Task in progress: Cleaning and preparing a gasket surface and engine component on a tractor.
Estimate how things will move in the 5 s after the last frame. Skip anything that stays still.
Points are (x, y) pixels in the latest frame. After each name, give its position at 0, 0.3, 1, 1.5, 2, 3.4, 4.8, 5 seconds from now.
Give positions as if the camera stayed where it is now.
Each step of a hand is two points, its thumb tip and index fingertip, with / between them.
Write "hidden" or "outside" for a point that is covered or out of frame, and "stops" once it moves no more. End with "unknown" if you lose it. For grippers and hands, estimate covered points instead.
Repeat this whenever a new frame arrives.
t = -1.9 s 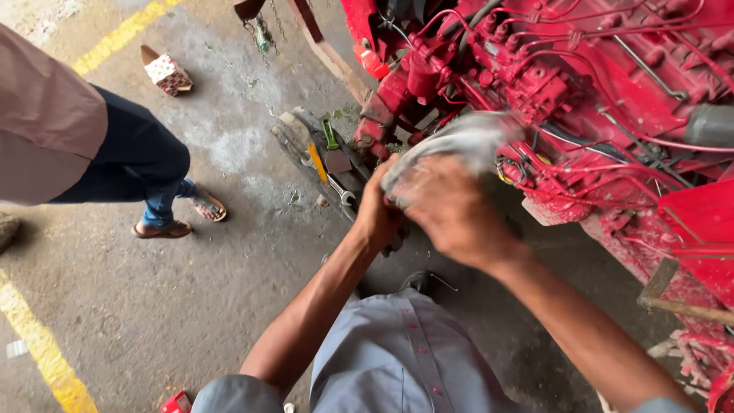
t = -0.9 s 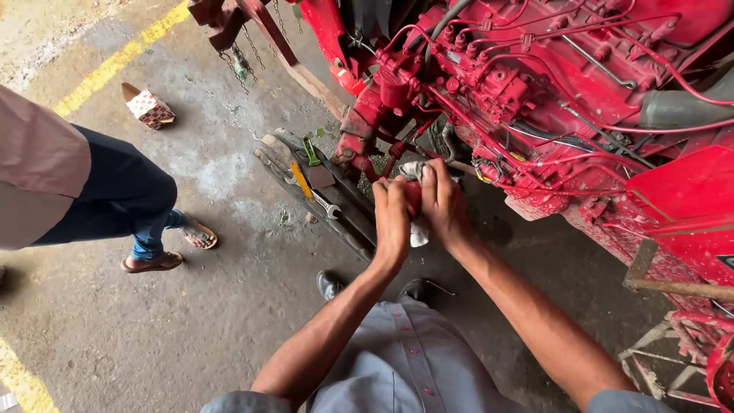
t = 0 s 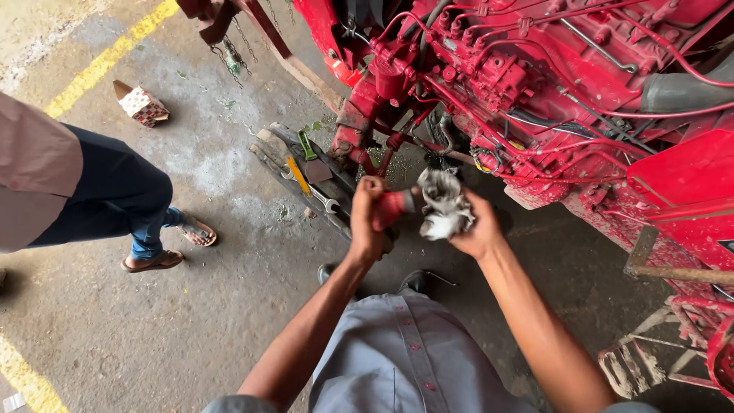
red metal housing with triangular flange: (392, 206) (388, 201) (402, 206) (413, 209) (426, 201) (416, 182) (419, 221) (407, 216)
dirty white rag: (443, 205) (443, 192) (433, 245) (439, 247) (445, 215) (423, 207) (450, 185) (452, 172)
left hand: (381, 190)/(384, 190) (371, 182)/(378, 181) (426, 198)/(416, 192) (406, 201)/(404, 195) (404, 187)/(416, 189) (385, 166)/(408, 165) (395, 203)/(412, 203) (388, 203)/(406, 198)
right hand: (454, 186)/(429, 184) (463, 188)/(449, 161) (435, 187)/(424, 198) (433, 198)/(422, 204) (442, 189)/(437, 179) (427, 223)/(413, 208) (449, 162)/(451, 157) (463, 170)/(464, 166)

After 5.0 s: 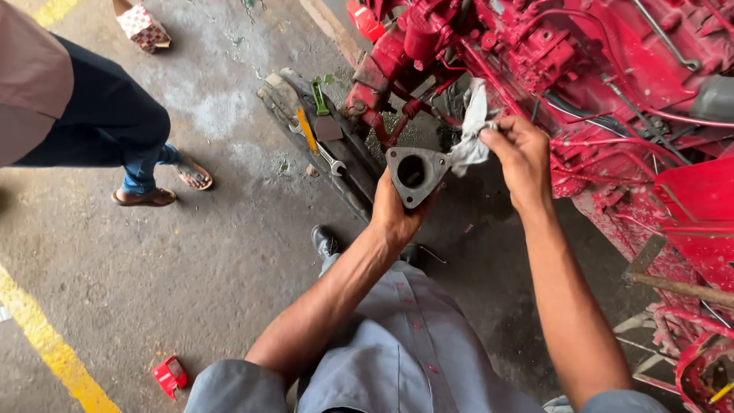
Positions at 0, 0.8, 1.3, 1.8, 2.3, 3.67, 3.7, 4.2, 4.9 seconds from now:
red metal housing with triangular flange: (414, 173) (432, 175) (438, 187) (437, 184) (443, 194) (418, 173) (416, 172) (425, 170) (425, 169)
dirty white rag: (473, 132) (470, 151) (450, 168) (448, 168) (434, 165) (507, 192) (505, 193) (439, 212) (439, 212)
left hand: (397, 156)/(416, 153) (403, 153)/(431, 154) (425, 156)/(447, 161) (422, 154)/(447, 158) (427, 159)/(446, 160) (411, 139)/(446, 142) (410, 139)/(445, 142) (405, 146)/(439, 142) (410, 150)/(424, 145)
right hand: (485, 132)/(486, 128) (487, 140)/(484, 132) (422, 173)/(435, 158) (416, 176)/(436, 159) (427, 172)/(442, 163) (518, 189)/(526, 157) (518, 189)/(524, 160) (440, 220)/(433, 196) (440, 199)/(434, 193)

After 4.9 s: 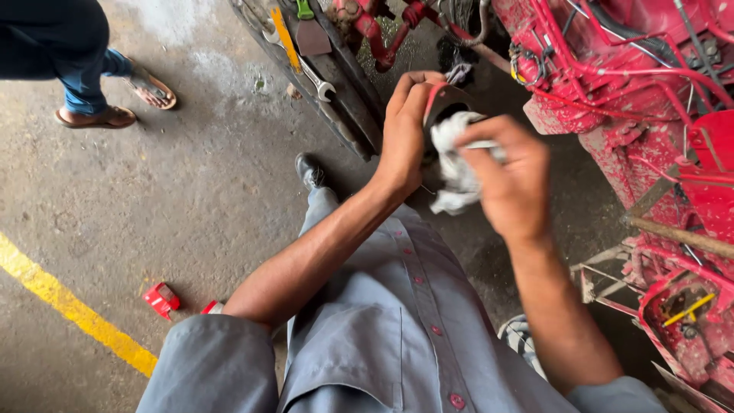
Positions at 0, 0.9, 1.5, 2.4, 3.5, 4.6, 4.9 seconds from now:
red metal housing with triangular flange: (443, 107) (448, 103) (483, 105) (336, 137) (275, 90) hidden hidden
dirty white rag: (459, 161) (543, 128) (475, 170) (334, 96) (263, 58) (377, 52) (392, 60)
yellow blade tool: (286, 39) (286, 39) (286, 39) (286, 39) outside (411, 123) (424, 121)
left hand: (427, 81)/(444, 77) (426, 71)/(458, 71) (473, 83)/(477, 62) (348, 135)/(340, 110) (290, 100)/(277, 72) (390, 122)/(411, 100) (394, 123)/(422, 106)
right hand: (461, 145)/(456, 138) (560, 132)/(577, 106) (503, 143)/(508, 150) (374, 66)/(371, 59) (340, 1)/outside (420, 144)/(431, 155) (432, 135)/(435, 140)

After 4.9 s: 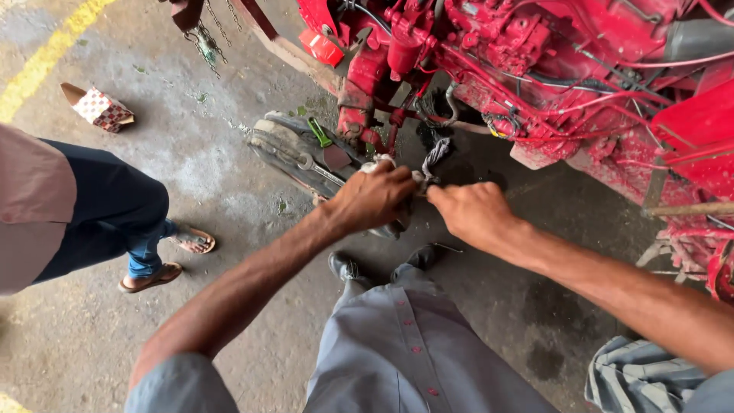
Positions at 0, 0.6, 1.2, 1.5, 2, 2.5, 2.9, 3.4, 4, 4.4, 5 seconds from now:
red metal housing with triangular flange: hidden hidden hidden (424, 185) (429, 176) (429, 162) (430, 147) (408, 145) (406, 153) (411, 144) (422, 134)
dirty white rag: (378, 164) (399, 155) (418, 147) (411, 143) (430, 142) (441, 147) (430, 103) (396, 173) (396, 173) (412, 103) (435, 87)
yellow blade tool: (424, 206) (437, 194) (450, 184) (448, 186) (446, 190) (444, 193) (450, 176) hidden hidden hidden hidden
left hand: (399, 210)/(416, 189) (407, 187)/(419, 169) (422, 193)/(436, 172) (420, 197)/(432, 171) (423, 189)/(436, 167) (427, 190)/(446, 161) (417, 143)/(416, 102) (407, 118)/(399, 111) (402, 121)/(402, 125) (413, 115)/(405, 107) (429, 108)/(424, 97)
right hand: (434, 208)/(439, 210) (438, 186)/(440, 182) (453, 189)/(446, 188) (457, 185)/(451, 179) (461, 182)/(451, 173) (457, 195)/(446, 202) (460, 184)/(444, 187) (429, 186)/(421, 194) (441, 168)/(440, 161) (429, 168)/(432, 179) (434, 165)/(435, 183)

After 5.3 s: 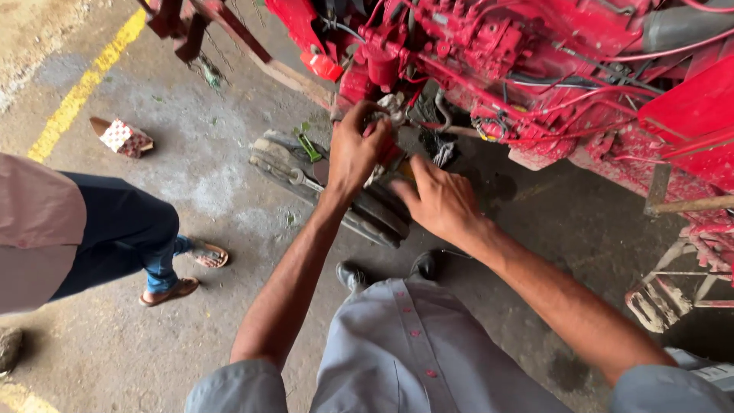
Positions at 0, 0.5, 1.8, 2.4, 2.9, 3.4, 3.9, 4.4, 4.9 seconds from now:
red metal housing with triangular flange: (389, 151) (375, 162) (386, 169) (355, 131) (306, 202) (296, 282) (326, 222) (346, 124) (339, 138)
dirty white rag: (389, 111) (386, 116) (407, 124) (364, 91) (296, 170) (285, 254) (309, 192) (264, 160) (299, 179)
yellow blade tool: (407, 172) (417, 199) hidden (434, 176) (349, 198) (305, 210) (320, 201) stops
left hand: (387, 123)/(382, 114) (368, 138)/(374, 125) (400, 151)/(400, 136) (366, 135)/(365, 107) (316, 199)/(301, 178) (274, 273)/(280, 262) (317, 202)/(318, 200) (257, 181)/(275, 175) (284, 200)/(296, 192)
right hand: (400, 179)/(413, 170) (409, 178)/(401, 200) (402, 195)/(405, 216) (418, 181)/(408, 177) (349, 207)/(342, 203) (313, 217)/(311, 204) (324, 216)/(313, 204) (341, 142)/(349, 133) (342, 150)/(348, 143)

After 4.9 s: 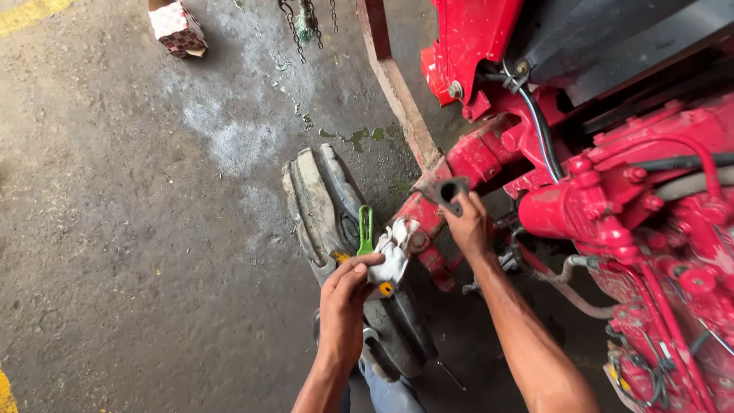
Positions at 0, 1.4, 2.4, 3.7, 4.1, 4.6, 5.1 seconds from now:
red metal housing with triangular flange: (448, 193) outside hidden outside outside outside outside
dirty white rag: (393, 251) outside outside outside outside outside outside
left hand: (359, 273)/(378, 264) outside outside outside outside outside outside
right hand: (442, 208)/(456, 205) outside outside outside outside outside outside

